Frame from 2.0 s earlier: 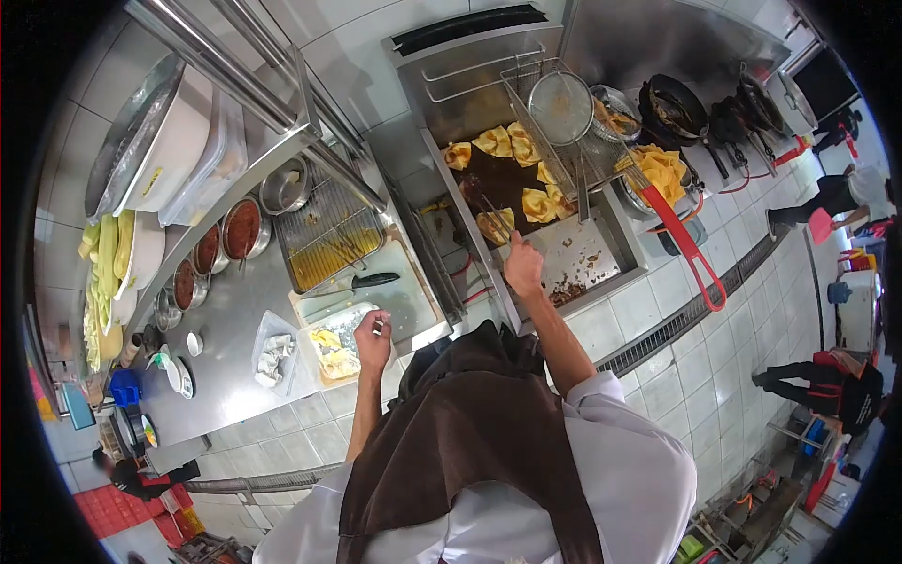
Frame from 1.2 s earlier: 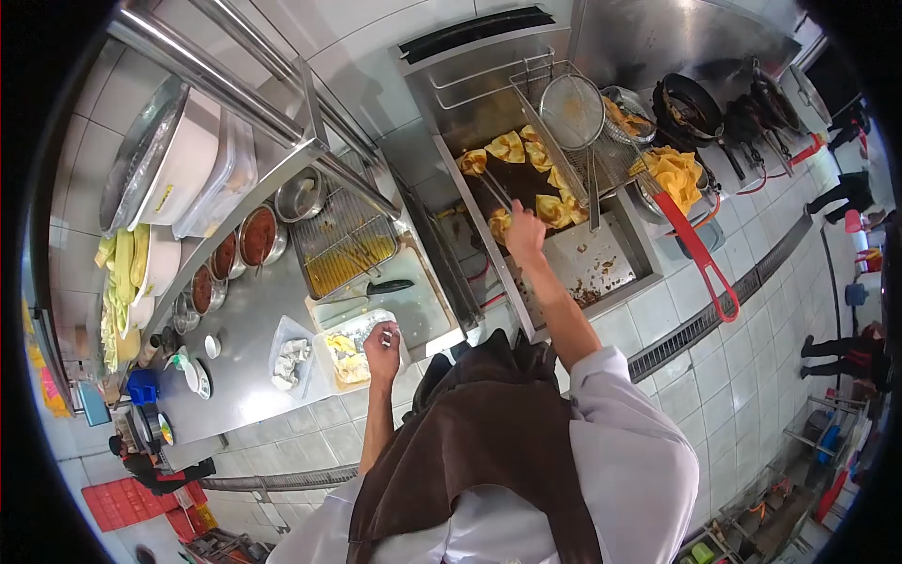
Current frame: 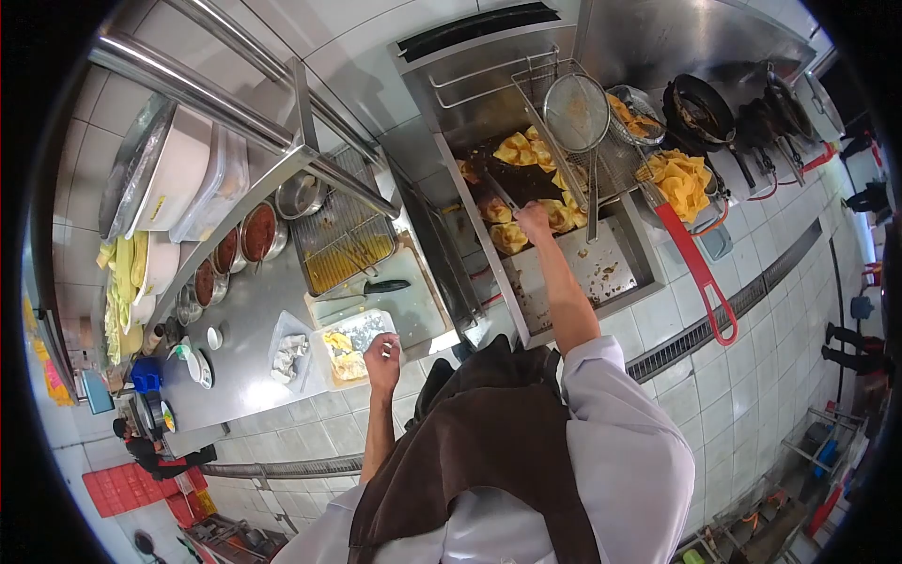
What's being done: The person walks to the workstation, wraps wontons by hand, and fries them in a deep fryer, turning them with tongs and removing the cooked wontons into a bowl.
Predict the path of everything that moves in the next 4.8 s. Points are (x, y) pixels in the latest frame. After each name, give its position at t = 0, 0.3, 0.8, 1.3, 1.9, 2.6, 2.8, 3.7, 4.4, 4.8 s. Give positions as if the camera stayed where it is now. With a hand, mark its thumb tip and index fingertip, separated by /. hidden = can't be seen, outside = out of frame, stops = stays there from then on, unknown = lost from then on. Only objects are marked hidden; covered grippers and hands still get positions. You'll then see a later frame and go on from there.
metal tongs: (500, 190) (506, 190) (528, 201) (539, 214) (545, 231) (679, 66) (697, 88) (676, 88) (523, 220) (520, 212)
fried wonton: (468, 171) (478, 167) (497, 167) (493, 177) (506, 194) (611, 32) (670, 71) hidden hidden hidden
fried wonton: (496, 210) (496, 210) (496, 210) (496, 210) (496, 210) (496, 210) (496, 210) (496, 210) (496, 210) (489, 191)
left hand: (394, 344)/(396, 338) (407, 347)/(409, 341) (435, 345)/(435, 339) (427, 331)/(427, 324) (439, 318)/(442, 312) (439, 310)/(441, 303) (451, 339)/(451, 334) (485, 360)/(485, 357) (444, 422)/(445, 420) (420, 422)/(418, 418)
right hand: (515, 212)/(518, 216) (523, 223)/(530, 221) (552, 246)/(557, 230) (565, 263)/(573, 255) (569, 288)/(577, 272) (728, 114)/(730, 100) (726, 115)/(723, 106) (701, 112)/(702, 103) (569, 269)/(574, 249) (538, 234)/(546, 236)

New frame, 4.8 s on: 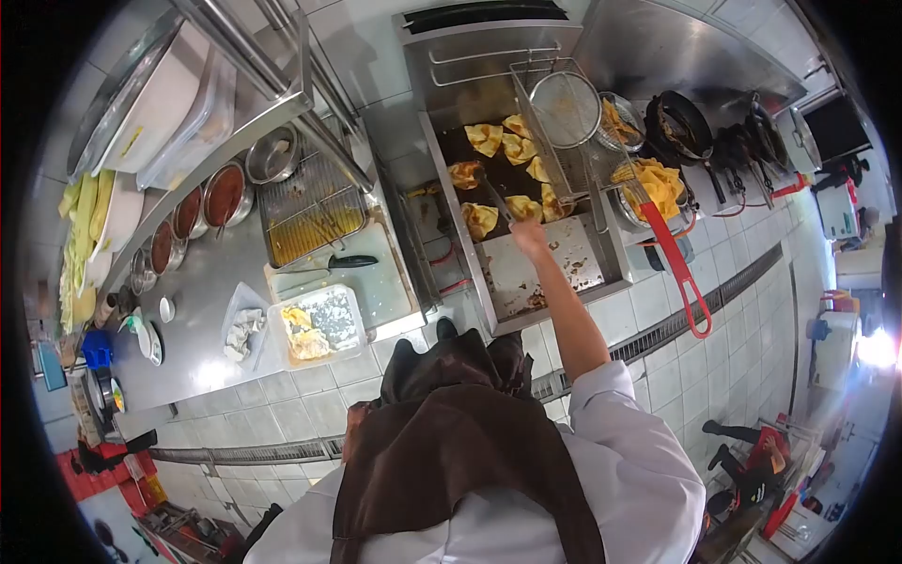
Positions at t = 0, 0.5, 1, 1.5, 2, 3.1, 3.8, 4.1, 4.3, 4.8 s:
metal tongs: (498, 199) (503, 190) (509, 185) (504, 159) (682, 103) (664, 137) (567, 124) (575, 138) stops
fried wonton: (467, 175) (471, 164) (481, 159) (465, 127) (648, 73) hidden hidden hidden hidden hidden
right hand: (513, 222)/(521, 225) (521, 226)/(526, 216) (530, 238)/(533, 223) (537, 211)/(539, 195) (708, 141)/(712, 129) (693, 159)/(692, 152) (604, 165)/(604, 158) (653, 132)/(652, 128) (669, 151)/(668, 149) (652, 149)/(651, 149)

